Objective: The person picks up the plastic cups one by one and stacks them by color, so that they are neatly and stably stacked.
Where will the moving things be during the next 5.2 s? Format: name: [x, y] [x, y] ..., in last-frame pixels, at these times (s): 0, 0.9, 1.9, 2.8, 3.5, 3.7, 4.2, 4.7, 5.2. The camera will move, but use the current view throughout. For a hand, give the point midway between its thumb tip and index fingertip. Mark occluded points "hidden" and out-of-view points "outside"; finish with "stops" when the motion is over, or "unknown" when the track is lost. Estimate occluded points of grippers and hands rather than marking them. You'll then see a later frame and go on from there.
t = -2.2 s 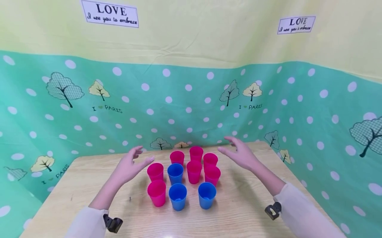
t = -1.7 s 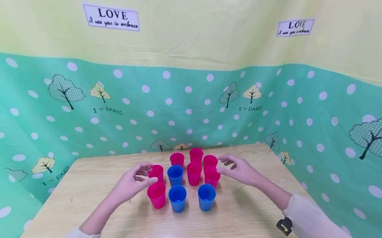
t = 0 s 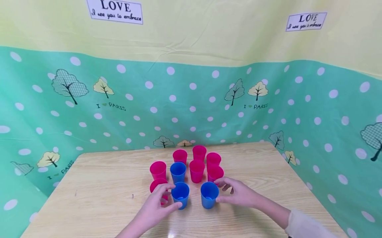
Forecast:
blue plastic cup: [180, 195] [184, 196] [187, 195] [187, 195] [187, 194] [185, 193] [185, 193] stops
blue plastic cup: [209, 195] [209, 194] [209, 195] [216, 197] [222, 200] stops
left hand: [176, 196] [178, 198] [187, 193] [187, 193] [187, 193] [185, 192] [184, 192] [184, 192] [187, 191]
right hand: [214, 193] [209, 196] [206, 197] [213, 198] [219, 202] stops

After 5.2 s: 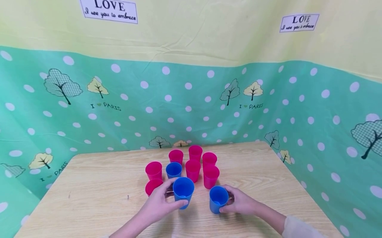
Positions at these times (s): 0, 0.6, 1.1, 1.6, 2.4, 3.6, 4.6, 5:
blue plastic cup: [183, 192] [195, 188] [209, 185] [219, 187] [218, 194] stops
blue plastic cup: [218, 199] [218, 199] [218, 201] [217, 206] stops
left hand: [182, 191] [195, 187] [208, 184] [218, 185] [218, 195] [186, 182] [180, 175] [176, 168]

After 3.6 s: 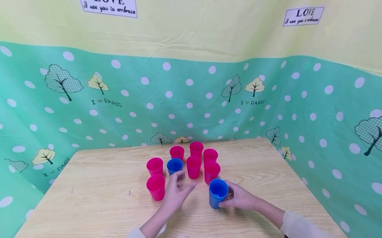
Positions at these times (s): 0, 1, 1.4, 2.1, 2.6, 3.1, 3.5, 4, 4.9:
blue plastic cup: [175, 166] [175, 166] [175, 166] [174, 169] [174, 169] [174, 169] [174, 170] [176, 165] [188, 165]
left hand: [187, 178] [181, 172] [176, 165] [174, 163] [173, 163] [174, 165] [174, 167] [176, 162] [188, 160]

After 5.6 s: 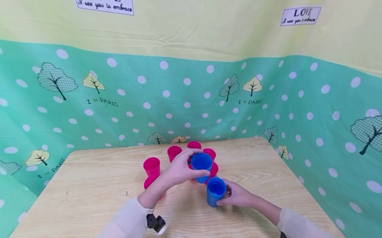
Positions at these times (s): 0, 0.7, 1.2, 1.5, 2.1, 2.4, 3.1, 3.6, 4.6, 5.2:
blue plastic cup: [202, 167] [217, 178] [217, 185] stops
left hand: [203, 162] [219, 174] [220, 185] [220, 187] [218, 185] [213, 181] [190, 168] [185, 166] [188, 164] [191, 170]

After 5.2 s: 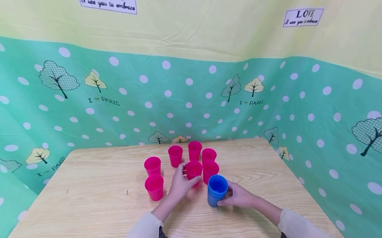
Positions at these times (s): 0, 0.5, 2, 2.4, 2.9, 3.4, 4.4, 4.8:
pink plastic cup: [194, 173] [192, 179] [176, 200] [173, 202] [173, 205] stops
left hand: [192, 170] [190, 176] [176, 202] [172, 204] [172, 207] stops
right hand: [215, 195] [214, 195] [214, 196] [214, 197] [215, 199] [223, 184] [215, 171] [214, 171]

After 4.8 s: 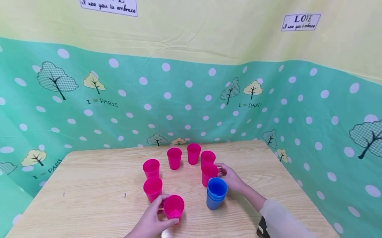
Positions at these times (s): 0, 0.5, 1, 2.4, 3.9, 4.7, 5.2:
pink plastic cup: [209, 174] [209, 173] [215, 169] [240, 170] [223, 165] [200, 177] [186, 187]
right hand: [213, 173] [210, 172] [215, 168] [240, 166] [222, 160] [199, 172] [185, 182]

